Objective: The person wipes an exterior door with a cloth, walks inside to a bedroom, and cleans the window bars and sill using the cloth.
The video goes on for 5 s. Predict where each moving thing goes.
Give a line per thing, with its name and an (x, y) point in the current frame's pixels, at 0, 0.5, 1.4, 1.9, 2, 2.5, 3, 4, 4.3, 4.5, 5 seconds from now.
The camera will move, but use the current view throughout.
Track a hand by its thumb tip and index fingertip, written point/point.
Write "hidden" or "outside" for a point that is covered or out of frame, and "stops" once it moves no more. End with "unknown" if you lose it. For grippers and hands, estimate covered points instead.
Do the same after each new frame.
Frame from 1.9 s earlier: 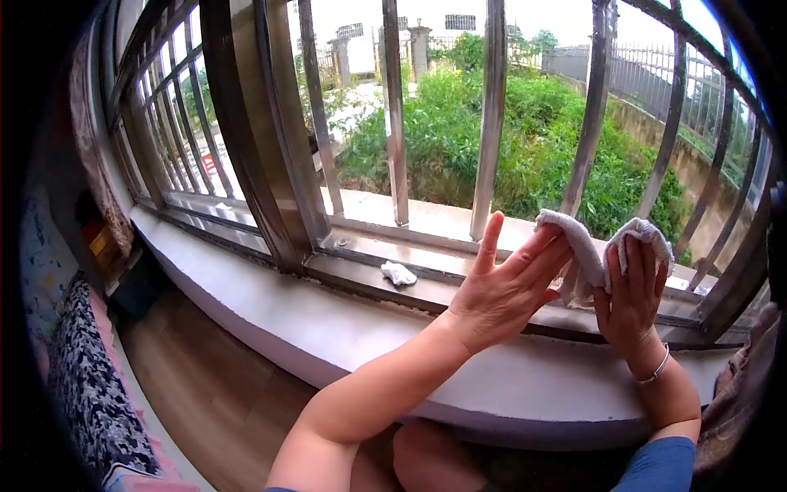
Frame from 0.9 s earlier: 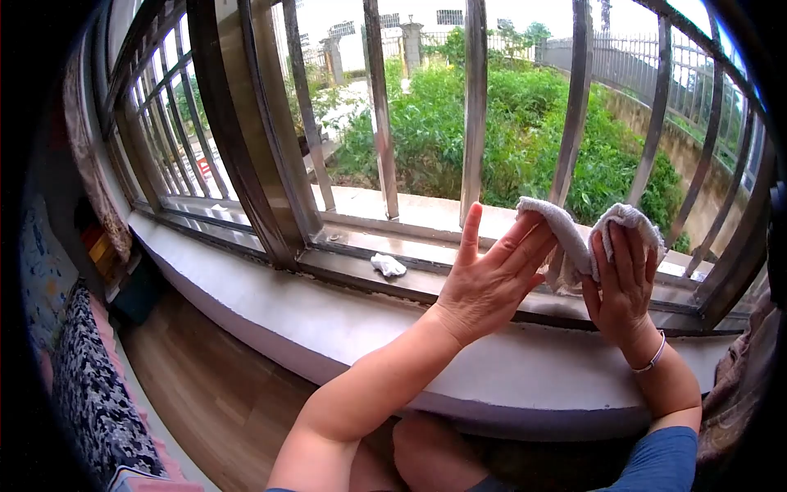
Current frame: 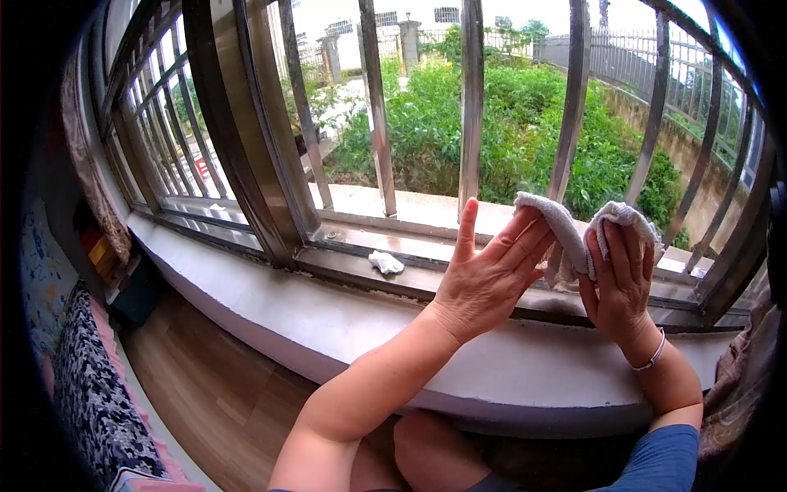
light grey cloth: (580, 239) (579, 239) (578, 238) (578, 239) (578, 240) (577, 239) (576, 239) (366, 91) (313, 159) (304, 184) (329, 57)

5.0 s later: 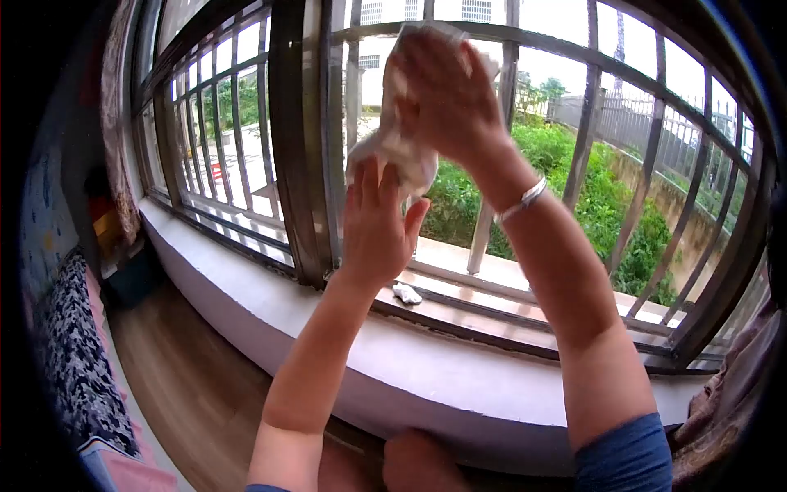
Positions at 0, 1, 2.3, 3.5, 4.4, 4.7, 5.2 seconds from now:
light grey cloth: (401, 123) (475, 91) (650, 248) (701, 227) (706, 215) (667, 205) (665, 274)
left hand: (420, 204)/(398, 163) (471, 202)/(463, 137) (598, 327)/(613, 279) (642, 300)/(662, 252) (648, 293)/(673, 243) (636, 284)/(662, 234) (593, 331)/(612, 285)
right hand: (403, 97)/(403, 58) (466, 21)/outside (683, 210)/(708, 184) (723, 183)/(746, 177) (723, 155)/(741, 139) (657, 107)/(678, 85) (694, 249)/(716, 228)

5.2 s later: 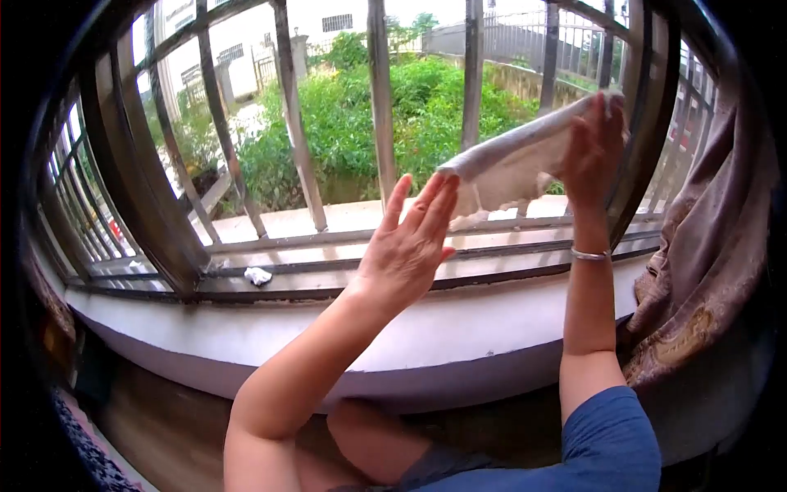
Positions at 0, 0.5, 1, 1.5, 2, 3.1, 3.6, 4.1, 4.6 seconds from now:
light grey cloth: (523, 160) (424, 212) (488, 224) (370, 195) (322, 173) (237, 229) (130, 408) hidden outside
left hand: (452, 250)/(452, 193) (414, 245)/(408, 208) (431, 254)/(427, 256) (316, 219)/(308, 223) (309, 236)/(293, 229) (272, 241)/(248, 211) (139, 418)/(135, 388) unknown
right hand: (561, 122)/(586, 91) (433, 236)/(417, 197) (522, 214)/(553, 179) (394, 171)/(405, 110) (336, 145)/(312, 97) (229, 226)/(212, 208) (168, 413)/(125, 380) (266, 401)/(229, 389) (275, 379)/(248, 366)

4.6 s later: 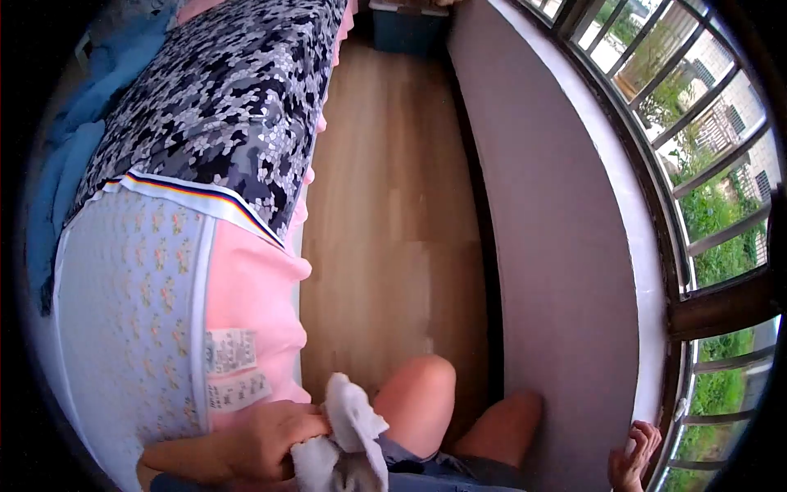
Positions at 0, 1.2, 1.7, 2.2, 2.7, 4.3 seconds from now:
light grey cloth: (344, 443) outside (180, 467) outside hidden hidden
left hand: (326, 460)/(340, 438) (159, 489)/outside (162, 458)/(169, 455) unknown
right hand: (617, 450)/(633, 430) (551, 488)/(548, 479) (539, 351)/(550, 362) (454, 256)/(471, 263) (311, 421)/(329, 422) unknown

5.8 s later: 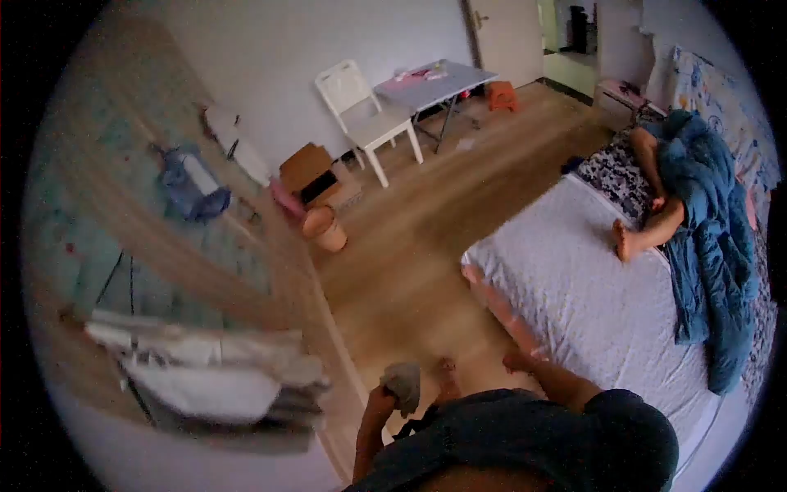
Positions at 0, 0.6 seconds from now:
light grey cloth: (402, 386) (415, 209)
left hand: (401, 394)/(399, 385) (403, 207)/(410, 208)
right hand: (509, 371)/(513, 368) (507, 307)/(510, 308)

